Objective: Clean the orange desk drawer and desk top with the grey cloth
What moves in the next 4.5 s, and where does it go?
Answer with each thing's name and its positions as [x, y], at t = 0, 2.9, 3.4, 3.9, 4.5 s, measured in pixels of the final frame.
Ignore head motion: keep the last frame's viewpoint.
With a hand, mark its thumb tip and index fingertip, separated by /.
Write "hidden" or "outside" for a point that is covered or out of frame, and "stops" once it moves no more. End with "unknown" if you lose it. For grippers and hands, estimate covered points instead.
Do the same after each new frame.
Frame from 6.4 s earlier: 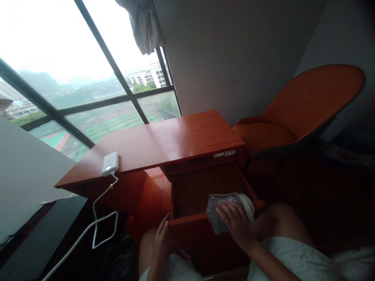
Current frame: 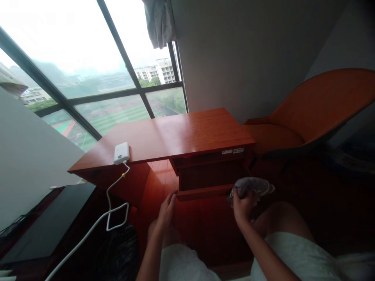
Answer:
grey patterned cloth: [251, 189] [229, 203] [258, 177] [193, 202] [244, 199]
left hand: [175, 195]/[177, 191] [176, 197]/[177, 192] [175, 198]/[176, 193] [171, 204]/[174, 199] [179, 210]/[176, 204]
right hand: [235, 189]/[242, 189] [232, 195]/[230, 193] [240, 192]/[241, 178] [183, 220]/[178, 199] [241, 210]/[230, 193]

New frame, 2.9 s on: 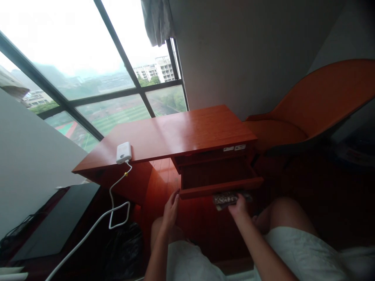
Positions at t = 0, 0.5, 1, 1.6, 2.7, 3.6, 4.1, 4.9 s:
grey patterned cloth: [231, 200] [260, 173] [196, 199] [246, 195] hidden [252, 203] [230, 201] [204, 126]
orange wooden desk drawer: [218, 180] [215, 180] [219, 182] [216, 186] [217, 171] [217, 158] stops
left hand: [178, 195]/[179, 190] [178, 196]/[178, 191] [174, 202]/[177, 197] [182, 208]/[178, 202] [182, 181]/[180, 179] [215, 192]/[214, 186] [229, 204]/[232, 200] [204, 145]/[208, 130]
right hand: [234, 191]/[232, 190] [242, 189]/[243, 175] [185, 217]/[180, 196] [243, 207]/[232, 190] unknown

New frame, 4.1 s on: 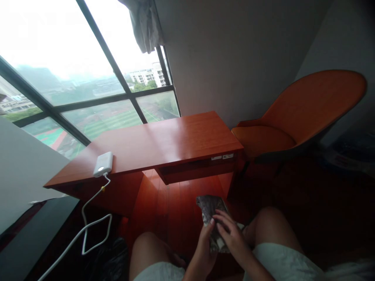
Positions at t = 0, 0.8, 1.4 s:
grey patterned cloth: [214, 219] [188, 137] [190, 144]
left hand: [213, 222]/[217, 216] [187, 157]/[193, 141] [198, 163]/[198, 148]
right hand: [219, 223]/[213, 217] [229, 229]/[227, 228] [226, 239]/[221, 238]

